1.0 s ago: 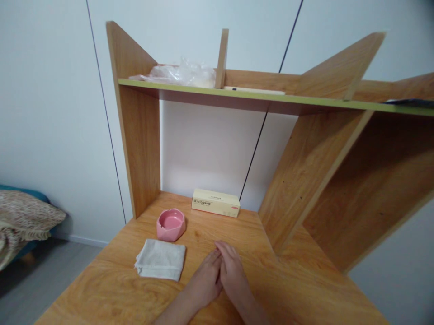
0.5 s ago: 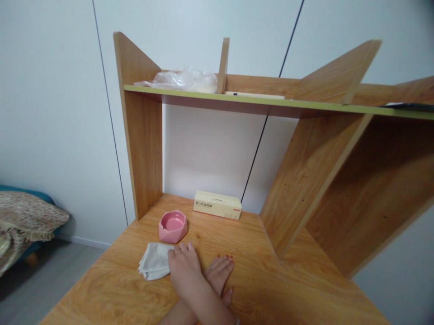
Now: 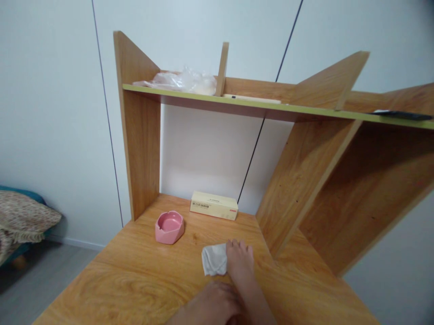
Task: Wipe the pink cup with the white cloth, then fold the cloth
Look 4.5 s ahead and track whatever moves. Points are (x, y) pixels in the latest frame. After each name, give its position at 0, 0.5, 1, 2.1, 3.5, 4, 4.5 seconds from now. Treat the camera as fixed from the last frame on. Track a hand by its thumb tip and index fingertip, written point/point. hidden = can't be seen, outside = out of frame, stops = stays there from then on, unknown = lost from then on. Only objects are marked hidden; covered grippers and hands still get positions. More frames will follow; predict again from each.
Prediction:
pink faceted cup: (170, 227) (170, 227) (171, 227) (209, 249) (213, 250) stops
left hand: outside (162, 220)/(156, 213) (165, 225)/(162, 222) (205, 253)/(208, 233) (212, 261)/(202, 232) (213, 264)/(205, 235) (212, 259)/(202, 231)
right hand: (233, 251)/(225, 249) (216, 272)/(216, 262) (226, 250)/(225, 255) (223, 251)/(232, 235) (227, 251)/(235, 237) (225, 248)/(239, 234) (228, 250)/(235, 235)

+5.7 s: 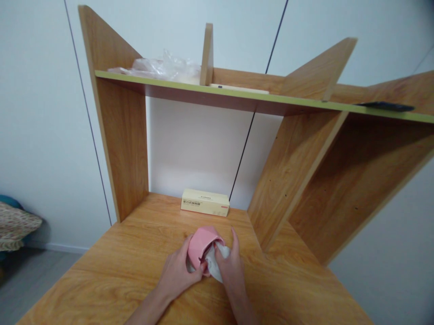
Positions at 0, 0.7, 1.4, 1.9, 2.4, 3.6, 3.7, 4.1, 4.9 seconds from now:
pink faceted cup: (204, 246) (204, 245) (206, 245) (200, 255) (203, 243) (200, 256) (201, 256) (205, 244) (206, 245)
right hand: (219, 245)/(230, 232) (218, 246)/(227, 233) (220, 246)/(227, 232) (215, 253)/(221, 231) (217, 246)/(227, 231) (217, 250)/(226, 229) (216, 249)/(225, 230) (219, 245)/(228, 231) (220, 245)/(228, 231)

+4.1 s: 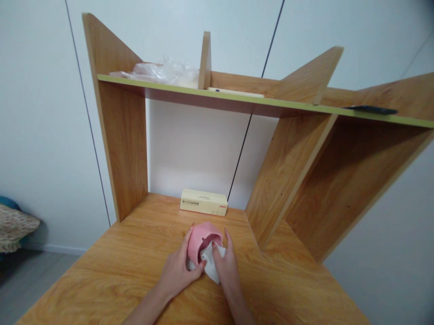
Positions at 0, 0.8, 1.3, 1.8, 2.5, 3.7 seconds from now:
white cloth: (212, 263) (212, 262) (211, 263) (215, 262) (199, 252) (189, 245)
pink faceted cup: (204, 242) (205, 243) (200, 251) (203, 253) (169, 223) (239, 242)
left hand: (202, 262)/(190, 227) (204, 262)/(192, 228) (200, 261)/(193, 229) (202, 270)/(200, 234) (164, 228)/(158, 220) (177, 238)/(181, 230)
right hand: (217, 243)/(226, 230) (219, 243)/(227, 230) (216, 245)/(224, 230) (218, 245)/(228, 228) (213, 246)/(213, 239) (248, 243)/(245, 241)

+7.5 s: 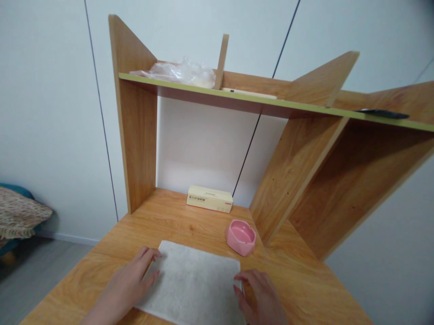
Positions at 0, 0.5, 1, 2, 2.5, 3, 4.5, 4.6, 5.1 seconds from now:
white cloth: (193, 284) (194, 285) (198, 285) (198, 279) (199, 281) hidden (210, 293) (192, 287) (193, 295)
left hand: (152, 274)/(159, 263) (133, 302)/(147, 298) (150, 265)/(152, 264) (145, 287)/(152, 294) (141, 295)/(153, 295) unknown

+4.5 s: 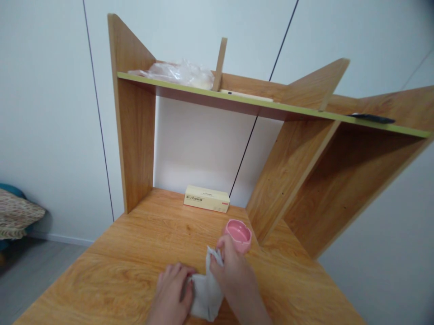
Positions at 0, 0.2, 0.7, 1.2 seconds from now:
white cloth: (206, 291) (189, 285) (190, 293) (248, 268)
left hand: (189, 285)/(197, 279) (165, 275)/(170, 270) (164, 296)/(169, 295) unknown
right hand: (216, 257)/(215, 252) (181, 270)/(183, 256) (214, 289)/(217, 300) (265, 273)/(269, 284)

